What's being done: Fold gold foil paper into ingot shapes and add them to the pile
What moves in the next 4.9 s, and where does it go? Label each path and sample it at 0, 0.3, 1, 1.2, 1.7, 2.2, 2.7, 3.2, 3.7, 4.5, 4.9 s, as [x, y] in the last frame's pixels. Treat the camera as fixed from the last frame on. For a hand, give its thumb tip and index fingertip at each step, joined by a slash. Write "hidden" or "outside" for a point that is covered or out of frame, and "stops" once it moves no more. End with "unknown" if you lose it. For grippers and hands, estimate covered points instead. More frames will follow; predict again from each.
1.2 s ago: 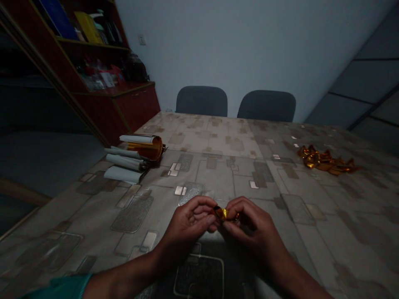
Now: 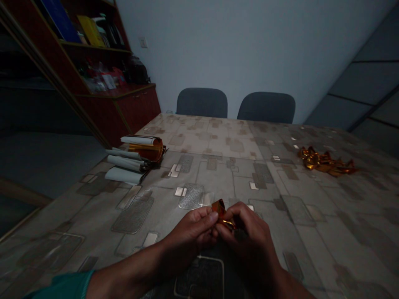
folded gold foil ingot: [223, 215] [218, 211] [223, 224] [226, 228] [224, 225] [224, 221] [221, 224] [217, 220] [217, 223] [219, 239] [217, 237]
left hand: [219, 212]/[228, 218] [217, 209]/[226, 214] [220, 224]/[228, 232] [220, 225]/[224, 234] [221, 226]/[230, 233] [220, 217]/[226, 223] [221, 223]/[220, 211] [219, 216]/[216, 209] [217, 218]/[221, 215] [220, 230]/[224, 240] [221, 228]/[227, 235]
right hand: [223, 222]/[225, 227] [224, 219]/[223, 214] [223, 229]/[214, 227] [225, 231]/[210, 218] [225, 226]/[213, 228] [226, 219]/[219, 225] [221, 224]/[216, 226] [230, 210]/[226, 214] [229, 222]/[223, 215] [224, 237]/[228, 242] [220, 250]/[222, 246]

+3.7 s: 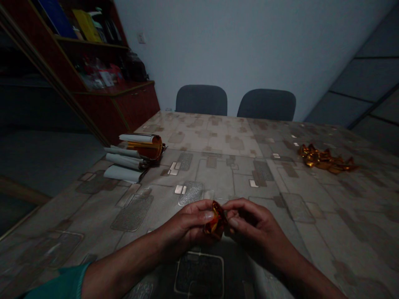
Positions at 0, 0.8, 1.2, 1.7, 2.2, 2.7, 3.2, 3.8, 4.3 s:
folded gold foil ingot: [216, 220] [218, 236] [217, 234] [217, 225] [220, 223] [223, 225] stops
left hand: [216, 215]/[220, 212] [220, 227]/[224, 238] [221, 226]/[227, 232] [219, 218]/[219, 215] [218, 214]/[220, 209] [220, 222]/[221, 211] stops
right hand: [229, 219]/[222, 213] [224, 235]/[227, 239] [220, 247]/[222, 243] [223, 229]/[227, 235] [226, 220]/[229, 223] [218, 224]/[229, 223] [217, 226]/[231, 223] [222, 223]/[228, 224] [223, 224]/[231, 224]

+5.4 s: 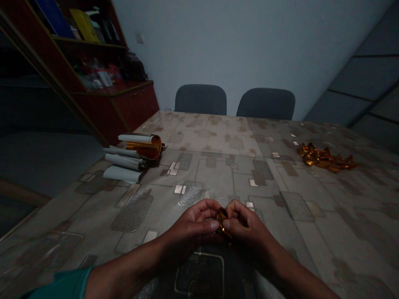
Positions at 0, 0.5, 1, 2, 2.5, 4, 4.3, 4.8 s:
folded gold foil ingot: [223, 224] [229, 223] [224, 207] [222, 210] [223, 214] [217, 211] stops
left hand: [221, 224]/[221, 213] [222, 229]/[224, 211] [216, 213]/[213, 203] [217, 220]/[212, 208] [219, 221]/[216, 212] [218, 213]/[214, 209] [220, 216]/[217, 210] [218, 211]/[216, 209]
right hand: [220, 223]/[231, 223] [227, 215]/[232, 221] [232, 212]/[229, 201] [229, 219]/[228, 209] [237, 213]/[231, 218] [226, 220]/[233, 231] [227, 222]/[233, 234] [224, 222]/[226, 230]

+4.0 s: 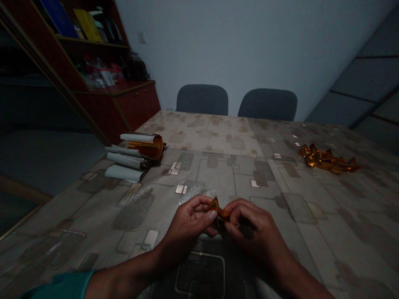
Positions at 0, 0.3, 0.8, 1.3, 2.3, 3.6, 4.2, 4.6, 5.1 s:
left hand: [220, 213]/[215, 209] [221, 216]/[218, 210] [220, 211]/[217, 210] [220, 215]/[217, 212] [221, 213]/[215, 213] [220, 213]/[219, 208] [221, 216]/[232, 217] [221, 218]/[231, 222] [220, 219]/[231, 217]
right hand: [227, 221]/[234, 232] [228, 223]/[234, 234] [226, 223]/[227, 231] [230, 224]/[236, 235] [232, 223]/[237, 233] [226, 222]/[227, 220] [227, 220]/[225, 225] [224, 224]/[223, 230] [225, 229]/[221, 225]

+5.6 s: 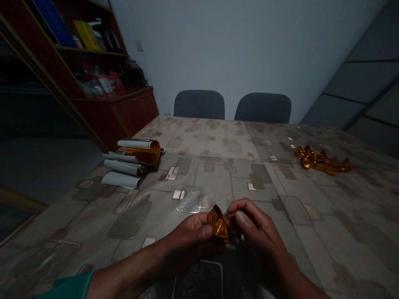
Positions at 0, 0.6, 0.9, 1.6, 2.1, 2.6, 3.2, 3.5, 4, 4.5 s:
folded gold foil ingot: [219, 224] [225, 234] [224, 232] [218, 232] [218, 233] [218, 234] [216, 236] [216, 237] [223, 228] [217, 221]
left hand: [217, 229]/[232, 226] [225, 240]/[219, 241] [220, 230]/[221, 230] [222, 233]/[217, 221] [225, 234]/[218, 223] [219, 224]/[218, 217] [224, 235]/[220, 220] [226, 237]/[220, 222] [221, 225]/[220, 217] [217, 217]/[211, 217]
right hand: [234, 211]/[229, 217] [229, 236]/[220, 230] [223, 230]/[225, 226] [216, 236]/[225, 229] [217, 234]/[223, 230] [217, 232]/[220, 228] [220, 228]/[219, 231] [214, 234]/[220, 232] [223, 217]/[223, 226] [235, 202]/[222, 217]

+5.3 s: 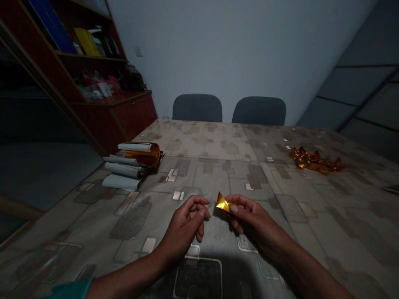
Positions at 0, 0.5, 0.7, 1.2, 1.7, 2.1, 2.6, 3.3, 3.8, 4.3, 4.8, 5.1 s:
folded gold foil ingot: [223, 205] [252, 182] [285, 174] [350, 181] [343, 173] [343, 171] [334, 169] stops
gold foil sheet with white back: hidden hidden hidden hidden hidden hidden hidden [142, 153] [141, 162] [139, 163] [134, 163] [120, 156]
left hand: [207, 208]/[208, 205] [210, 212]/[210, 212] [212, 216]/[212, 217] [212, 216]/[213, 220] [210, 218]/[212, 223] [211, 218]/[212, 223] [201, 207]/[206, 211] [129, 153]/[127, 153] [136, 163]/[133, 158] [139, 164]/[138, 160] [132, 163]/[132, 163] [116, 162]/[126, 157]
right hand: [229, 206]/[225, 204] [249, 185]/[250, 183] [282, 176]/[284, 174] [343, 180]/[347, 183] [337, 176]/[340, 172] [339, 173]/[343, 170] [279, 180]/[276, 180] [214, 216]/[209, 218] [214, 219]/[208, 224] [213, 219]/[208, 224] [213, 221]/[208, 225] [215, 216]/[211, 216]

